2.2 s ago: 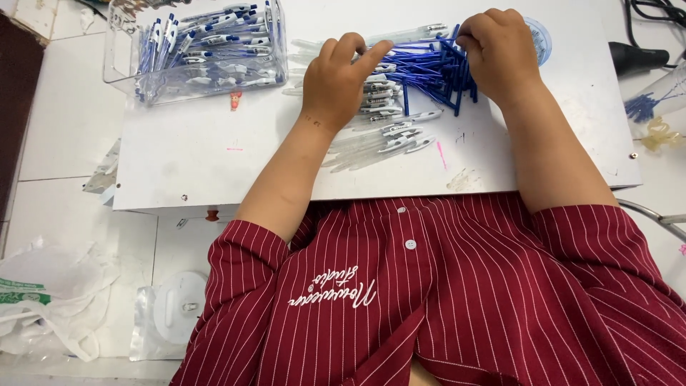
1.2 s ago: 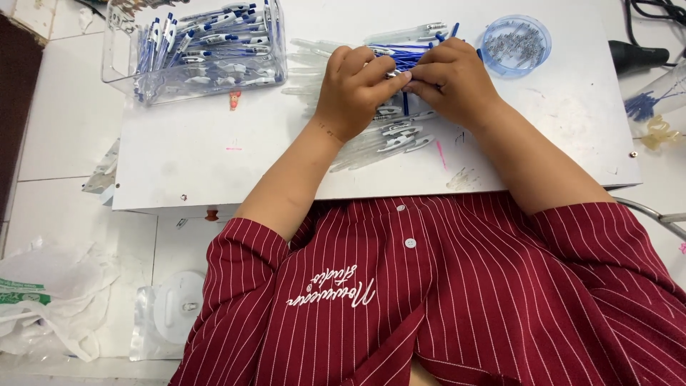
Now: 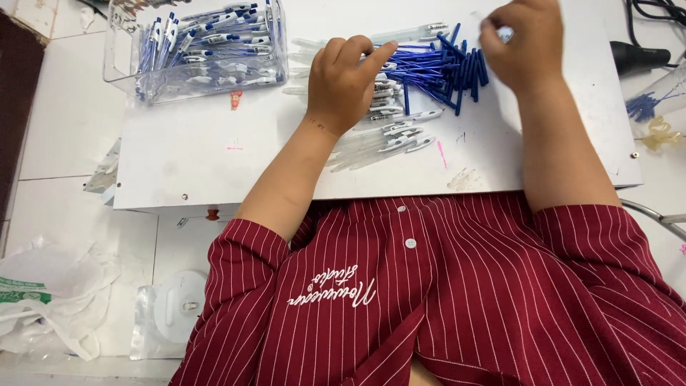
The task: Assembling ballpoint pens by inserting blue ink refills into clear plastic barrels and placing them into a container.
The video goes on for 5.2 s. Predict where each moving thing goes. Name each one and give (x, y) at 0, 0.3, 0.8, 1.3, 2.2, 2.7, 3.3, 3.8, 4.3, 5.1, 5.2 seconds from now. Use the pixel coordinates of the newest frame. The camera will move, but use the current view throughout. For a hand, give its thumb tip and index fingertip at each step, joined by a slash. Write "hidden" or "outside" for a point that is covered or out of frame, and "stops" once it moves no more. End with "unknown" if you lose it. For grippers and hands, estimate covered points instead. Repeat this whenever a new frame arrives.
clear pen barrel with white clip: hidden hidden hidden hidden hidden hidden hidden (380, 70) (398, 72) (410, 76) (411, 75)
left hand: (356, 63)/(391, 44) (358, 67)/(389, 54) (372, 82)/(403, 61) (290, 22)/(282, 18) (279, 23)/(258, 82) (279, 21)/(263, 81) (282, 24)/(255, 51) (378, 63)/(378, 48) (385, 73)/(396, 74) (402, 82)/(410, 70) (397, 80)/(414, 63)
right hand: (486, 20)/(484, 26) (505, 42)/(509, 49) (492, 34)/(497, 41) (518, 18)/(521, 28) (520, 15)/(529, 30) (529, 10)/(541, 27) unknown

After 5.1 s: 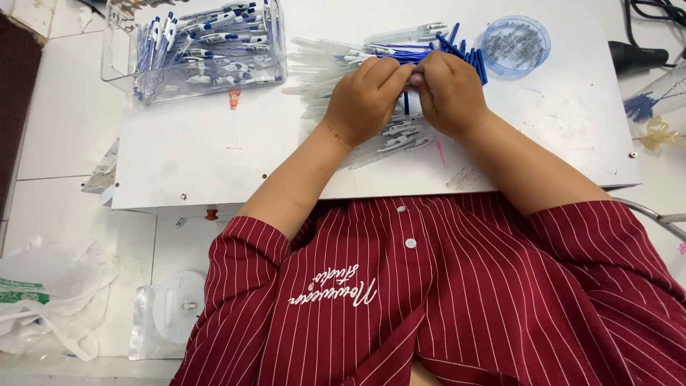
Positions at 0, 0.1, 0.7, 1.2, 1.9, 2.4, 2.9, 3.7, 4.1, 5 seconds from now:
clear pen barrel with white clip: (408, 74) (410, 73) (374, 56) (383, 65) (398, 73) (393, 67) (382, 65) (400, 66) (391, 62) hidden
left hand: (401, 80)/(409, 68) (396, 78)/(413, 61) (369, 65)/(393, 51) (378, 76)/(403, 62) (392, 82)/(404, 71) (382, 80)/(402, 68) (371, 64)/(384, 57) (391, 79)/(410, 62) (392, 78)/(403, 60) (376, 60)/(368, 39)
right hand: (419, 72)/(421, 76) (421, 68)/(422, 70) (456, 35)/(459, 42) (418, 78)/(421, 57) (403, 86)/(405, 78) (416, 72)/(417, 70) (473, 28)/(471, 35) (401, 87)/(403, 80) (433, 50)/(429, 48) (513, 35)/(515, 33)

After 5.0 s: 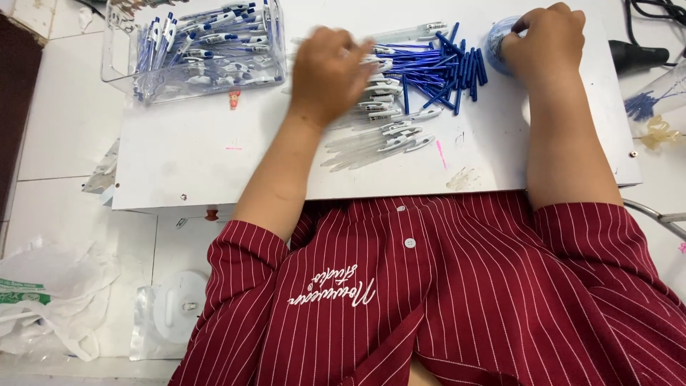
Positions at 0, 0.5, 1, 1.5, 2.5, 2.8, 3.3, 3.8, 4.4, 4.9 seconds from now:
clear plastic container: (193, 49) (183, 48) (183, 48) (209, 44) stops
clear pen barrel with white clip: hidden hidden hidden hidden hidden hidden (391, 75) (406, 83) (378, 57) (374, 59)
left hand: (377, 60)/(369, 39) (265, 16)/(271, 13) (257, 23)/(246, 82) (298, 30)/(278, 72) (276, 16)/(264, 71) (306, 42)/(280, 47) (400, 80)/(388, 62) (397, 83)/(408, 70) (358, 66)/(392, 51) (358, 65)/(388, 53)
right hand: (514, 35)/(516, 33) (515, 20)/(522, 25) (515, 30)/(521, 38) (512, 16)/(517, 35) (507, 13)/(518, 31) (498, 3)/(514, 1) (406, 79)/(407, 68) (413, 82)/(421, 83) (453, 36)/(455, 46) (453, 57)/(454, 53)

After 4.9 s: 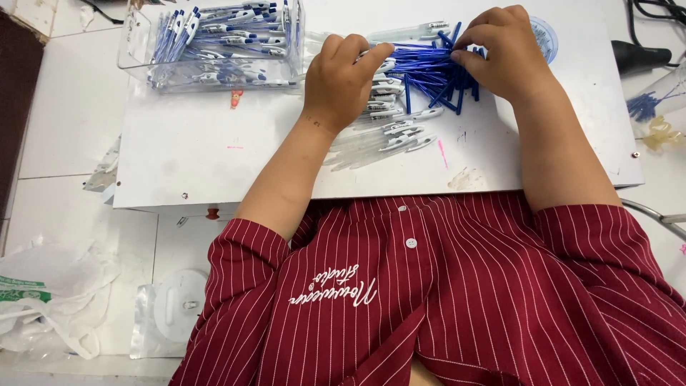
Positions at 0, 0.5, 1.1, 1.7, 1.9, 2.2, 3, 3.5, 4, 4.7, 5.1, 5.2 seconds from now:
clear pen barrel with white clip: (374, 55) (390, 72) (384, 54) (392, 59) (401, 68) (401, 67) (390, 64) hidden hidden hidden hidden hidden
blue ink refill: hidden hidden (465, 24) (425, 61) (408, 65) (420, 73) hidden hidden hidden hidden hidden hidden
left hand: (358, 61)/(388, 49) (385, 76)/(407, 69) (367, 59)/(390, 53) (386, 71)/(408, 59) (388, 72)/(404, 73) (385, 69)/(402, 69) (390, 77)/(397, 72) (355, 42)/(349, 37) (280, 19)/(262, 76) (277, 16)/(262, 70) (312, 32)/(293, 25) (352, 55)/(332, 22)
right hand: (454, 53)/(454, 49) (411, 79)/(416, 75) (489, 16)/(483, 24) (414, 72)/(418, 55) (408, 79)/(409, 71) (411, 79)/(413, 67) (471, 22)/(472, 30) (537, 24)/(528, 20) (521, 15)/(531, 21) (522, 7)/(539, 36) (494, 5)/(500, 6) (463, 24)/(468, 18)

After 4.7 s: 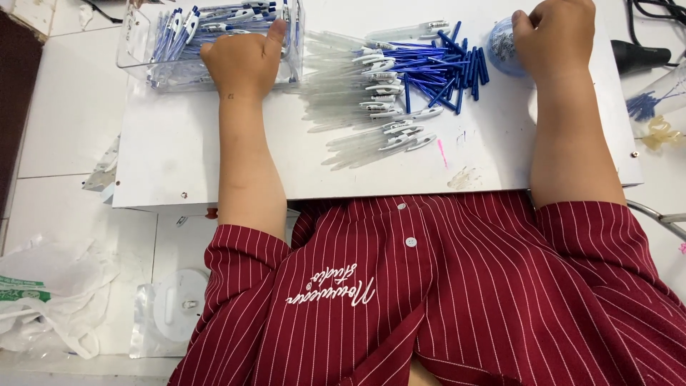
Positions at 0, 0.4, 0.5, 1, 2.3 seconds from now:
left hand: (279, 20)/(263, 72) (312, 34)/(294, 29) (352, 57)/(332, 25) (415, 134)/(435, 82) (388, 82)/(413, 67)
right hand: (520, 11)/(536, 40) (491, 9)/(498, 10) (461, 28)/(466, 21) (395, 94)/(386, 86) (424, 69)/(428, 78)

